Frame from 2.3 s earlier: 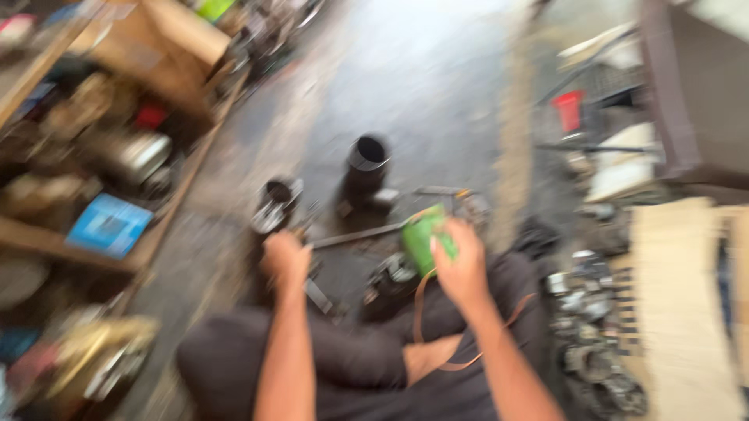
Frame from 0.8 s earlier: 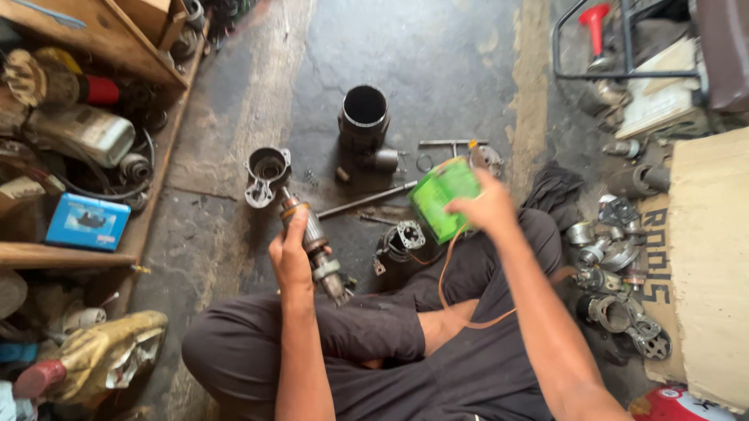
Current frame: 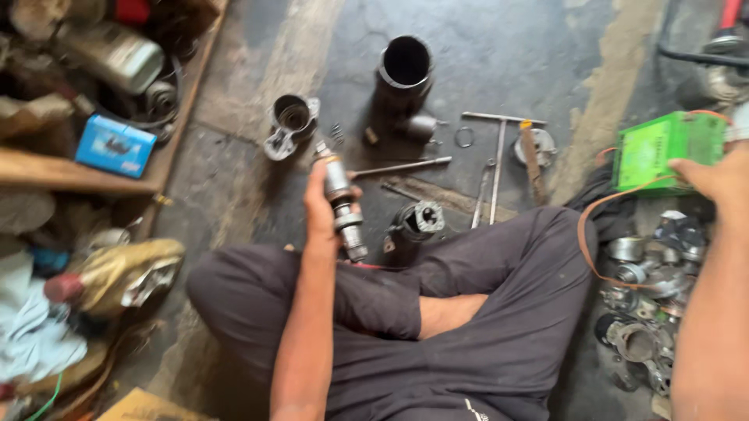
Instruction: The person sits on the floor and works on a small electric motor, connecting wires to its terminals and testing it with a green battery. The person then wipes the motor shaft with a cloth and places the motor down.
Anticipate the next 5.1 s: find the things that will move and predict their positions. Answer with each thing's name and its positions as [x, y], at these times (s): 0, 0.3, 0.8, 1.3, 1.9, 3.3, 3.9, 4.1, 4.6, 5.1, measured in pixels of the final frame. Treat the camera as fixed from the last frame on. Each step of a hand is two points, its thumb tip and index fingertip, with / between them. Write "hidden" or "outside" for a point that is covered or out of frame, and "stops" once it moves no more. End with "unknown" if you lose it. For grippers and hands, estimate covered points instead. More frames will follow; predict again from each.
motor armature with shaft and pinion: [341, 201] [369, 211] [326, 246] [345, 255] [351, 261] [381, 239] [379, 242] [376, 237] [371, 238] [387, 227]
small black solenoid: [419, 126] [419, 126] [402, 126] [462, 87] [446, 84] stops
dark grey cloth: [603, 199] [603, 199] [603, 199] [603, 199] [603, 199] [603, 199] [603, 199] [603, 199] [603, 199] [595, 186]
left hand: [317, 167]/[336, 168] [374, 185]/[379, 189] [325, 216]/[338, 221] [342, 220]/[361, 229] [346, 220]/[370, 233] [370, 212]/[382, 209] [364, 214]/[374, 211] [367, 216]/[379, 212] [349, 207]/[372, 211] [411, 226]/[399, 213]
right hand: [661, 159]/[700, 138] [464, 160]/[476, 134] [410, 142]/[420, 106] [453, 95]/[468, 97] [435, 247]/[433, 198] [425, 256]/[412, 262] [416, 258]/[406, 266] [417, 261]/[411, 266] [603, 213]/[600, 202] [594, 196]/[607, 195]

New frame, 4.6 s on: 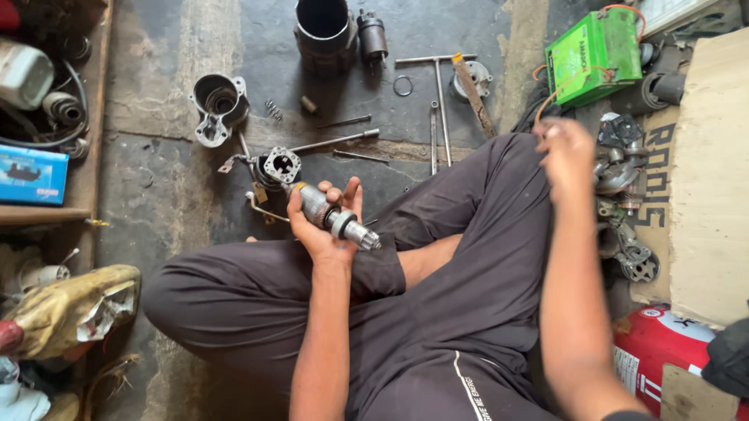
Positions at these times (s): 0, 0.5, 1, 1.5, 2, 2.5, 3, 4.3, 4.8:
motor armature with shaft and pinion: [329, 216] [342, 200] [329, 199] [356, 160] [328, 175] [323, 194] [331, 188] [339, 180] [343, 182]
dark grey cloth: [538, 111] [536, 104] [627, 128] [401, 204] [382, 200] [450, 203] [385, 213] [375, 230] [392, 212]
left hand: [296, 190]/[322, 188] [365, 192]/[350, 183] [301, 173]/[312, 174] [342, 135]/[351, 140] [316, 158]/[323, 157] [289, 172]/[306, 163] [314, 164]/[325, 163] [321, 159]/[343, 161] [323, 160]/[345, 164]
right hand: [549, 130]/[544, 120] [538, 118]/[550, 114] [650, 156]/[641, 138] [391, 214]/[401, 196] [386, 186]/[390, 173] [428, 198]/[425, 169] [377, 221]/[379, 206] [377, 264]/[362, 244] [387, 230]/[391, 207]

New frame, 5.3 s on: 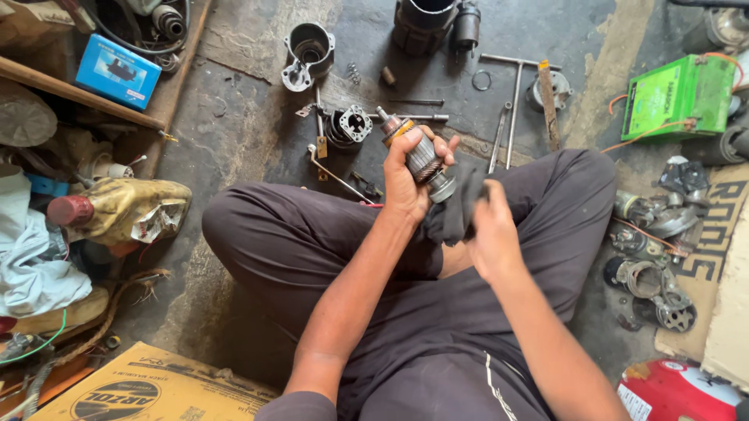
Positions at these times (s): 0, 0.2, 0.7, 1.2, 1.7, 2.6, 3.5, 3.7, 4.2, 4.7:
motor armature with shaft and pinion: [420, 158] [419, 157] [414, 156] [402, 159] [300, 150] [243, 161] [277, 152] [287, 138] [293, 154] [361, 184]
dark grey cloth: [456, 205] [447, 206] [438, 209] [455, 225] [692, 198] [644, 155] stops
black cylindrical motor housing: [424, 20] [424, 20] [424, 20] [424, 20] [424, 20] [424, 20] [424, 20] [429, 6] [430, 169] [444, 162]
left hand: [417, 132]/[429, 136] [415, 133]/[428, 134] [404, 134]/[420, 133] [384, 131]/[405, 132] [254, 122]/[284, 113] [191, 139]/[222, 134] [232, 123]/[256, 128] [250, 103]/[267, 112] [262, 118]/[275, 128] [341, 161]/[352, 156]
right hand: [468, 193]/[470, 180] [453, 212]/[467, 197] [445, 220]/[461, 199] [473, 199]/[463, 197] [528, 179]/[541, 156] [380, 179]/[383, 153] [419, 18]/outside [419, 19]/outside [426, 185]/[443, 132] [454, 194]/[466, 139]

